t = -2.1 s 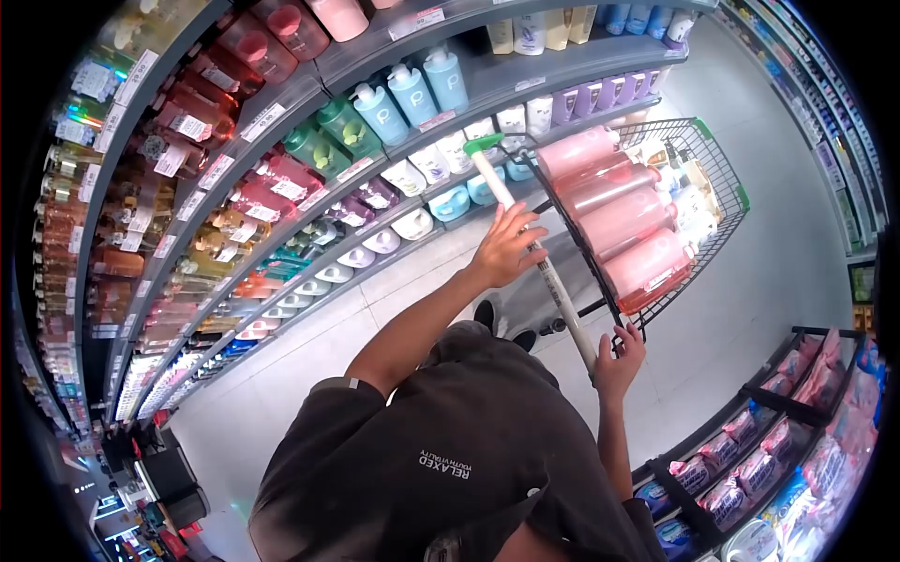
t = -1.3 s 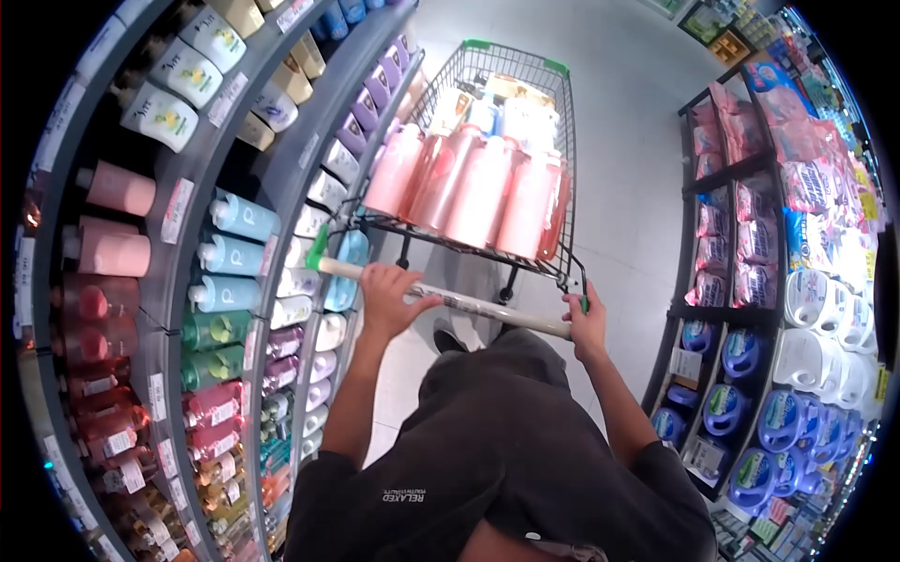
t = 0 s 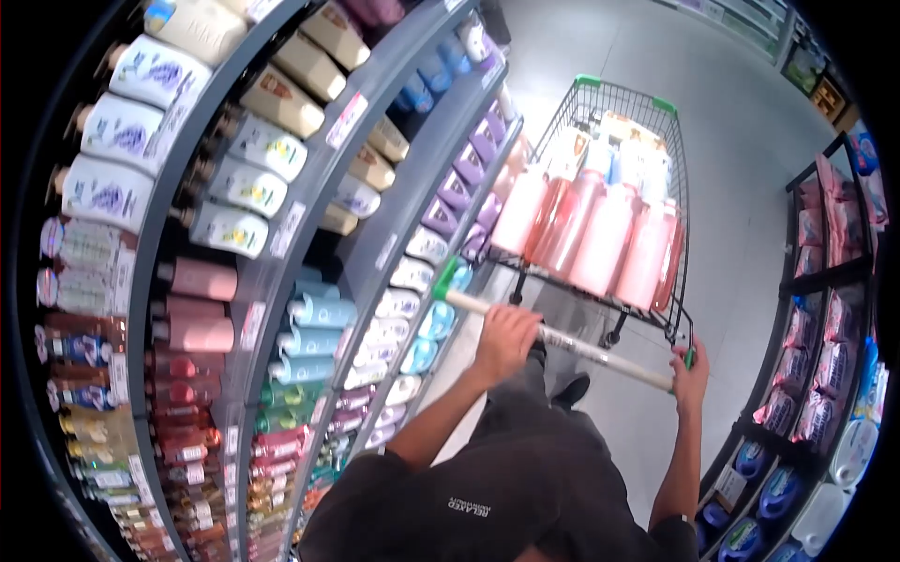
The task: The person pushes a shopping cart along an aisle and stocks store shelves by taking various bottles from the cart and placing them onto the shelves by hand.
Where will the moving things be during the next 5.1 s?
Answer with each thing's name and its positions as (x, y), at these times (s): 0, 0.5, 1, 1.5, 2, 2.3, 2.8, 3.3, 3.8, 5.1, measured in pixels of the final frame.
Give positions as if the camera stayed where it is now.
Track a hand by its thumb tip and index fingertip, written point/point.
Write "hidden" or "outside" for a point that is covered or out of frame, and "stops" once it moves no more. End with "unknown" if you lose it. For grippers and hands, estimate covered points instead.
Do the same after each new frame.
wire shopping cart with green corners: (598, 218) (605, 204) (599, 204) (599, 204) (599, 204) (599, 204) (599, 204) (599, 204) (599, 204) (597, 261)
white bottle with gold pump: (630, 159) (630, 159) (634, 171) (634, 158) (578, 107) (433, 230) (347, 272) (339, 271) (346, 271) (346, 271)
left hand: (535, 329)/(538, 318) (581, 226)/(588, 206) (641, 160)/(619, 152) (648, 148)/(630, 129) (591, 155)/(543, 65) (425, 264)/(369, 241) (350, 289)/(317, 287) (338, 277)/(318, 281) (350, 283)/(325, 290) (525, 362)/(530, 372)
right hand: (677, 361)/(690, 336) (687, 329)/(702, 316) (685, 311)/(695, 303) (691, 308)/(701, 298) (591, 185)/(598, 143) (445, 262)/(436, 223) (355, 271)/(334, 250) (346, 276)/(342, 260) (354, 273)/(346, 250) (657, 409)/(662, 377)

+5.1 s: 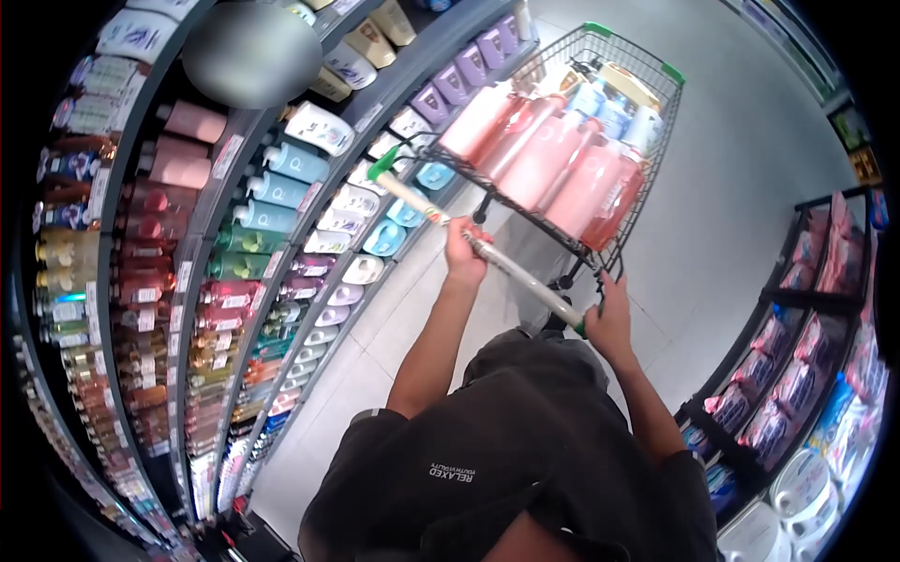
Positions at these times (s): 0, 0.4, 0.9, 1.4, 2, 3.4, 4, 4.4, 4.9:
wire shopping cart with green corners: (562, 155) (522, 198) (478, 250) (486, 233) (532, 203) (535, 191) (546, 175) (537, 171) (542, 142)
left hand: (463, 216)/(467, 229) (400, 271)/(403, 280) (354, 326)/(358, 333) (345, 314)/(331, 318) (608, 237)/(596, 221) (618, 196)/(609, 219) (620, 192)/(613, 212) (617, 193)/(620, 201) (604, 160)/(610, 181)
right hand: (595, 308)/(606, 274) (533, 373)/(542, 332) (546, 342)/(551, 316) (606, 278)/(609, 257) (652, 135)/(650, 120) (594, 106)/(580, 103) (595, 103)/(584, 100) (611, 73)/(598, 78) (578, 28)/(571, 30)

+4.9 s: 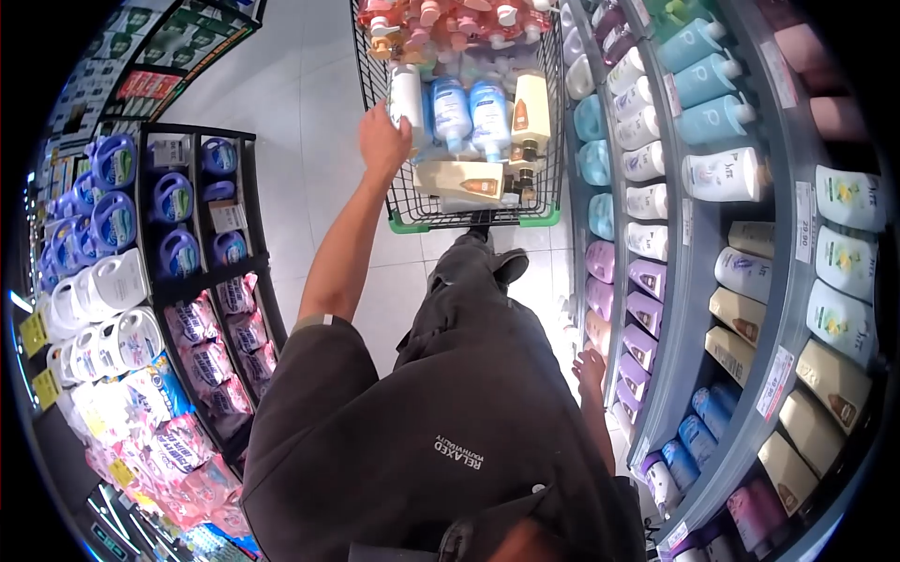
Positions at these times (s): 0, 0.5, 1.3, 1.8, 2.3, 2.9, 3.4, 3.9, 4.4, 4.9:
white bottle with gold pump: (406, 101) (406, 96) (610, 251) (735, 297) (758, 266) (754, 257) (758, 263) stops
cream hexagonal bottle with black pump: (460, 180) (460, 180) (460, 180) (460, 180) (460, 180) (460, 180) (460, 180) (464, 202) (467, 205) (474, 209)
left hand: (404, 120)/(382, 103) (424, 129)/(386, 99) (572, 192)/(578, 195) (718, 282)/(758, 267) (747, 270)/(771, 236) (727, 257)/(737, 230) (450, 204)/(452, 196) (459, 206)/(475, 173) (465, 217)/(474, 183) (476, 226)/(481, 188)
right hand: (582, 352)/(587, 348) (573, 312)/(580, 309) (587, 269)/(635, 231) (721, 286)/(759, 305) (735, 266)/(752, 271) (726, 259)/(755, 277) (590, 318)/(616, 308) (593, 317)/(607, 310) (586, 322)/(599, 315) (585, 331)/(598, 324)

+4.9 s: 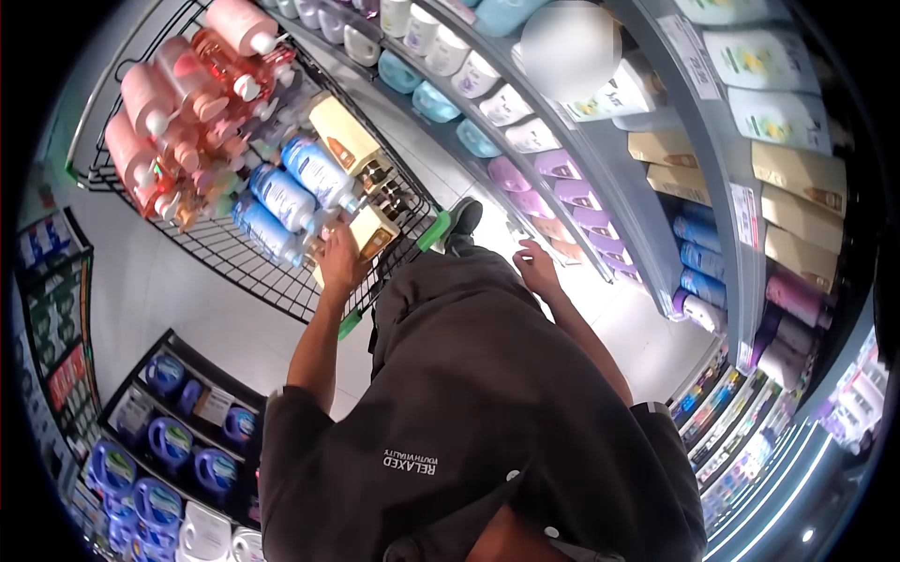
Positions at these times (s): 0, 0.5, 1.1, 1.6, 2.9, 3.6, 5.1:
white pump bottle with lavender print: hidden (373, 239) (373, 239) (373, 239) (373, 239) (384, 227) (657, 175)
cream hexagonal bottle with black pump: (357, 242) (495, 200) (580, 222) (565, 219) (256, 192) stops
left hand: (369, 258)/(347, 228) (501, 254)/(471, 166) (579, 270)/(581, 207) (560, 260)/(550, 203) (324, 232)/(318, 208) (384, 254)/(367, 226) (647, 180)/(661, 140)
right hand: (515, 258)/(521, 242) (474, 261)/(499, 202) (558, 245)/(572, 220) (552, 250)/(568, 219) (505, 242)/(506, 228) (507, 274)/(512, 260) (646, 187)/(672, 172)

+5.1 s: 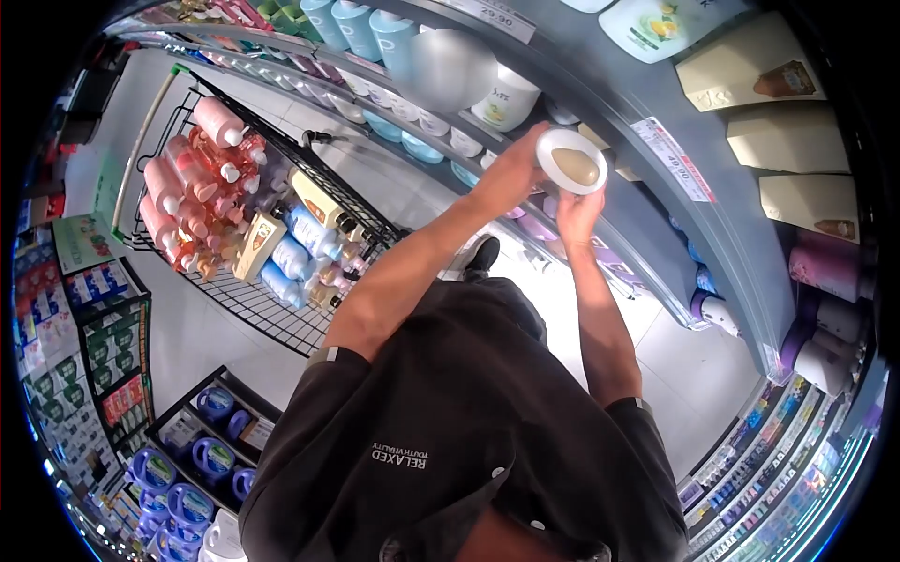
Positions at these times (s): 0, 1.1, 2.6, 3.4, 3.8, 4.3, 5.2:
white pump bottle with lavender print: (570, 162) (551, 132) stops
cream hexagonal bottle with black pump: (316, 198) (316, 198) (367, 303) (590, 260) (614, 202) (615, 172) (603, 170)
left hand: (547, 171)/(546, 122) (503, 194)/(506, 167) (305, 270)/(359, 289) (576, 283)/(593, 220) (601, 216)/(611, 170) (618, 188)/(611, 145) (372, 255)/(372, 244)
right hand: (565, 179)/(590, 153) (543, 148)/(574, 132) (355, 314)/(353, 259) (562, 276)/(608, 249) (606, 221)/(642, 200) (606, 185)/(630, 172) (572, 250)/(602, 231)

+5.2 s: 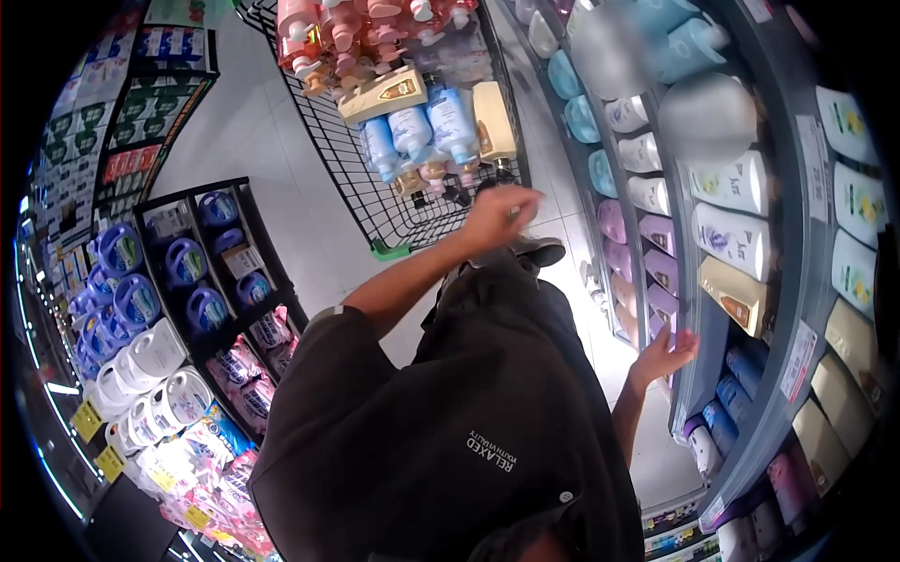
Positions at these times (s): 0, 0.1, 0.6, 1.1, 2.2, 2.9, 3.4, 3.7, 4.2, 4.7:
cream hexagonal bottle with black pump: (382, 96) (382, 96) (386, 95) (459, 147) (726, 365) (734, 346) (728, 340) stops
left hand: (534, 208)/(541, 199) (445, 148)/(444, 131) (406, 104)/(403, 62) (474, 182)/(456, 118) (714, 380)/(744, 354) (737, 373)/(752, 349) (573, 273)/(576, 269) (500, 159)/(493, 160) (500, 137)/(492, 150) (492, 158)/(506, 176)
right hand: (667, 328)/(697, 334) (619, 325)/(649, 319) (563, 331)/(592, 322) (517, 264)/(543, 234) (711, 370)/(731, 375) (724, 348)/(742, 353) (629, 369)/(661, 369) (586, 365)/(601, 360) (560, 375)/(569, 370) (556, 367)/(567, 361)

